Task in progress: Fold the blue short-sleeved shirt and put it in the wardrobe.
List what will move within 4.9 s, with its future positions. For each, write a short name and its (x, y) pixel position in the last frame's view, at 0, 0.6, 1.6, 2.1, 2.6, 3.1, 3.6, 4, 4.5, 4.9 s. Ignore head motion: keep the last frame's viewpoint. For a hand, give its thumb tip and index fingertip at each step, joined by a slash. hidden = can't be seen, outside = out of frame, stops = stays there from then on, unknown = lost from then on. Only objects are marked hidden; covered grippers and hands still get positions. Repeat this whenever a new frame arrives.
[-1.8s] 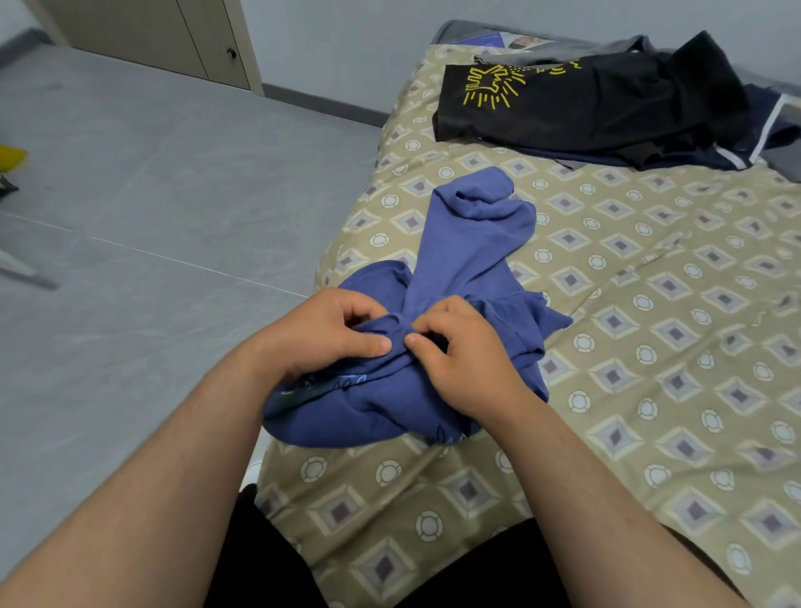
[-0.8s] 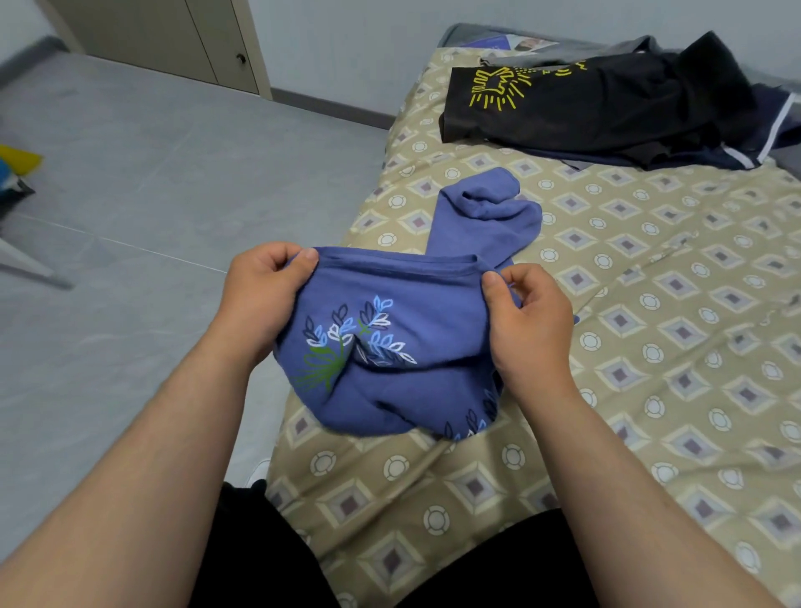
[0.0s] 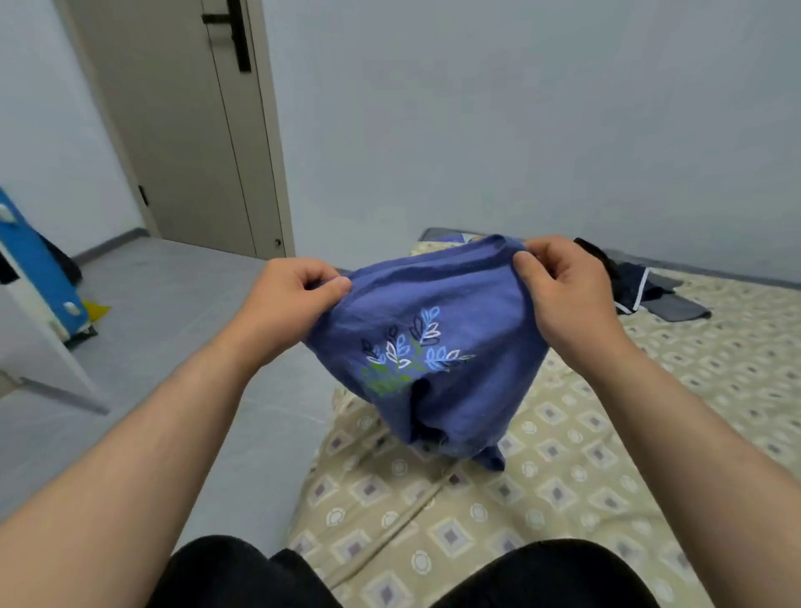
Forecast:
blue short-sleeved shirt: (432, 345) (482, 268) (404, 333) (385, 313) (508, 355) (468, 387) (412, 341) (391, 331) (485, 389) (491, 381)
left hand: (344, 280)/(340, 299) (318, 31)/(329, 71) outside outside (332, 265)/(291, 285) (480, 325)/(512, 220) (356, 131)/(347, 139) (281, 158)/(260, 172) (415, 309)/(425, 287) (458, 287)/(447, 304)
right hand: (518, 252)/(507, 260) outside/(656, 10) (463, 359)/(452, 367) (418, 300)/(404, 303) (514, 155)/(499, 187) (480, 195)/(451, 203) (507, 254)/(452, 291) (526, 249)/(503, 274) (539, 153)/(509, 195) (517, 190)/(498, 185)

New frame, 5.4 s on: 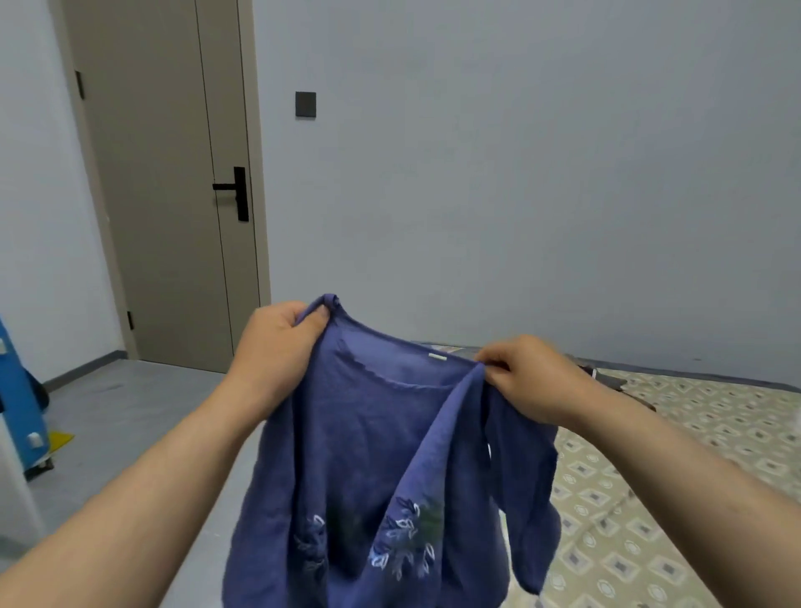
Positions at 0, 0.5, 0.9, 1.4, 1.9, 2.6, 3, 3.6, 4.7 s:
blue short-sleeved shirt: (382, 501) (374, 478) (375, 490) (413, 442) (481, 264) (506, 419) (475, 517) (447, 517) (450, 539)
left hand: (328, 296)/(300, 341) (280, 265)/(279, 303) (280, 279)/(276, 310) (258, 216)/(258, 253) outside (415, 162)/(400, 205) (402, 392)/(397, 415) (407, 404)/(397, 414) (395, 539)/(377, 532)
right hand: (491, 366)/(484, 385) (510, 384)/(511, 398) (507, 379)/(510, 399) (557, 252)/(562, 268) outside (683, 200)/(684, 227) (573, 431)/(572, 452) (508, 423)/(517, 437) (519, 535)/(527, 520)

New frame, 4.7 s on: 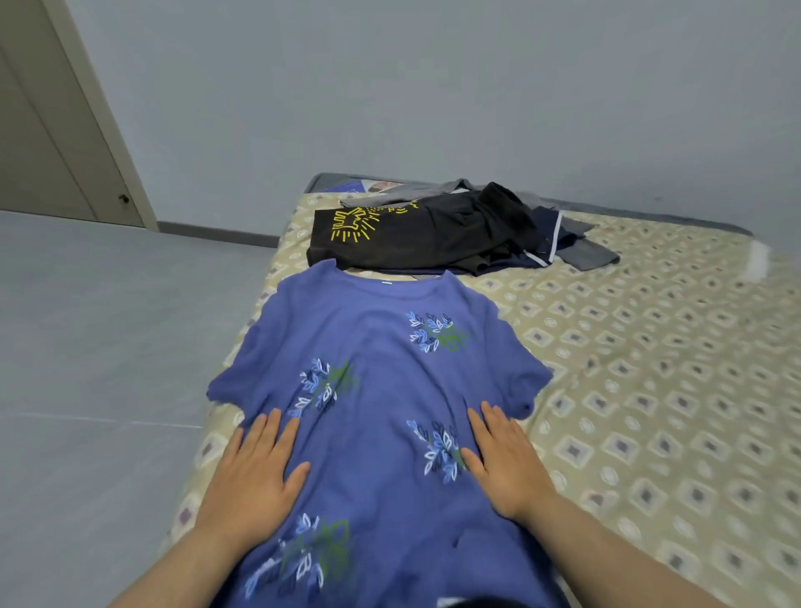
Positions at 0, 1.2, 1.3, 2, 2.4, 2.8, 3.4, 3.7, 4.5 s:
blue short-sleeved shirt: (379, 432) (381, 470) (381, 476) (382, 502) (387, 492) (383, 512) (378, 470) (378, 470) (381, 421)
left hand: (304, 457)/(283, 438) outside outside outside outside outside (229, 598)/(215, 565) (233, 534)/(213, 498) (258, 343)/(244, 352)
right hand: (469, 448)/(473, 406) outside outside outside outside/(678, 593) outside (491, 514)/(461, 487) (363, 453)/(356, 419) (290, 388)/(305, 352)

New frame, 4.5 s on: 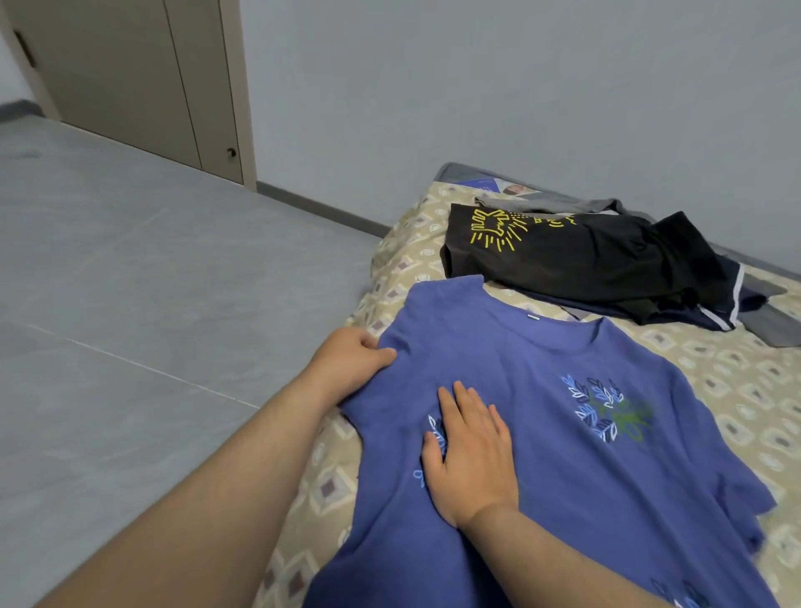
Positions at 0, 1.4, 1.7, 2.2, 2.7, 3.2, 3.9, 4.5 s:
left hand: (391, 356)/(374, 365) (334, 293)/(339, 297) (364, 367)/(343, 394) (341, 378)/(350, 402) (358, 322)/(372, 320) (413, 327)/(417, 298) (468, 386)/(426, 328) (452, 383)/(404, 330)
right hand: (434, 433)/(441, 380) (435, 432)/(441, 380) (436, 433)/(441, 381) (435, 432)/(441, 384) (438, 432)/(443, 380) (435, 435)/(454, 385) (582, 461)/(572, 428) (752, 476)/(772, 494)

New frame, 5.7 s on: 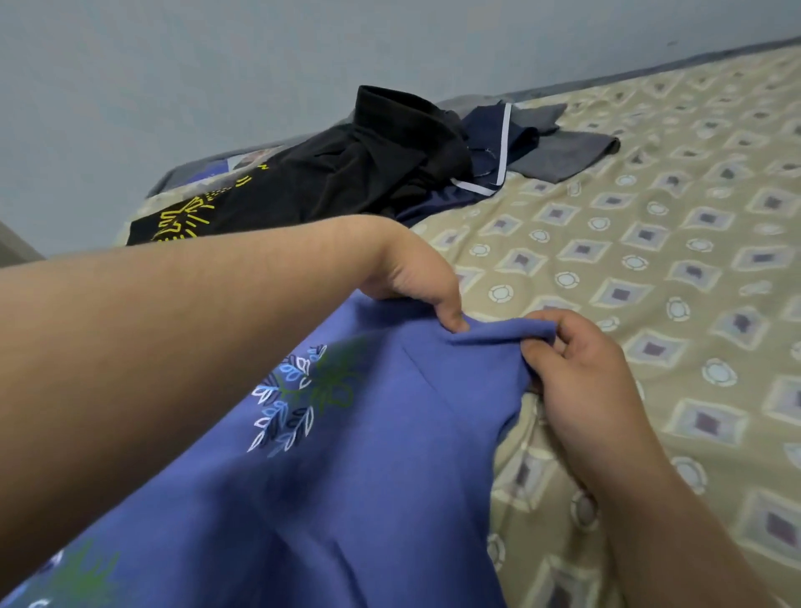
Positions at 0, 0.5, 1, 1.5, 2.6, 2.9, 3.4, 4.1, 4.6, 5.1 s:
blue short-sleeved shirt: (294, 501) (307, 491) (298, 498) (310, 500) (310, 504) (326, 508) (336, 524) (292, 533) (290, 539) (318, 516)
left hand: (453, 338)/(451, 355) (465, 278)/(457, 303) (434, 326)/(440, 332) (460, 264)/(446, 275) (479, 306)/(494, 288) (507, 306)/(508, 316) (511, 258)/(510, 239) (492, 425)/(470, 303) (282, 450)/(265, 367) (277, 445)/(255, 363)
right hand: (525, 342)/(508, 333) (503, 385)/(484, 377) (479, 380)/(462, 369) (474, 386)/(494, 408) (522, 357)/(529, 367) (528, 359)/(532, 375) (535, 444)/(565, 459) (504, 379)/(479, 307) (488, 364)/(489, 273) (493, 350)/(510, 265)

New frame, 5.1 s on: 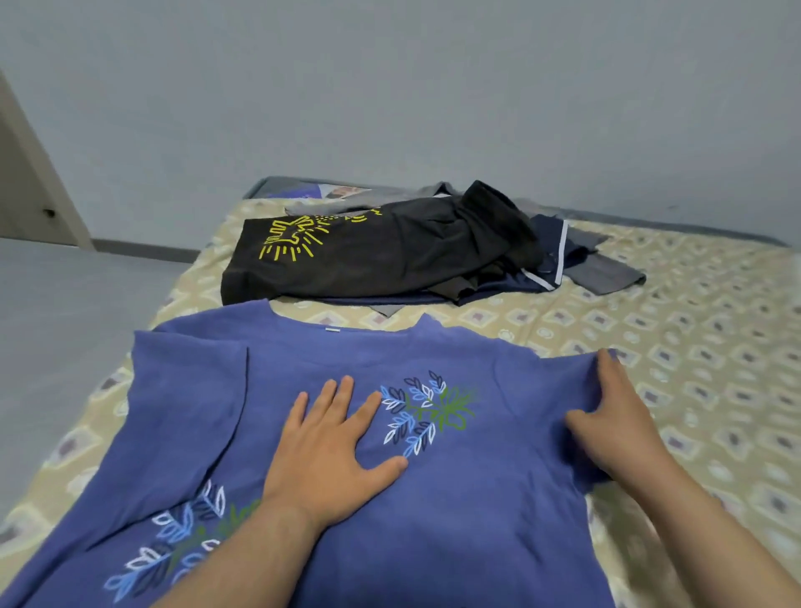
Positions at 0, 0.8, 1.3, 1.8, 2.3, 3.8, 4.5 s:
blue short-sleeved shirt: (363, 527) (332, 566) (332, 566) (332, 566) outside outside outside
left hand: (403, 451)/(380, 379) (396, 445)/(376, 380) (373, 523)/(354, 433) outside unknown
right hand: (577, 417)/(591, 357) (433, 415)/(445, 374) (453, 538)/(468, 474) outside outside unknown

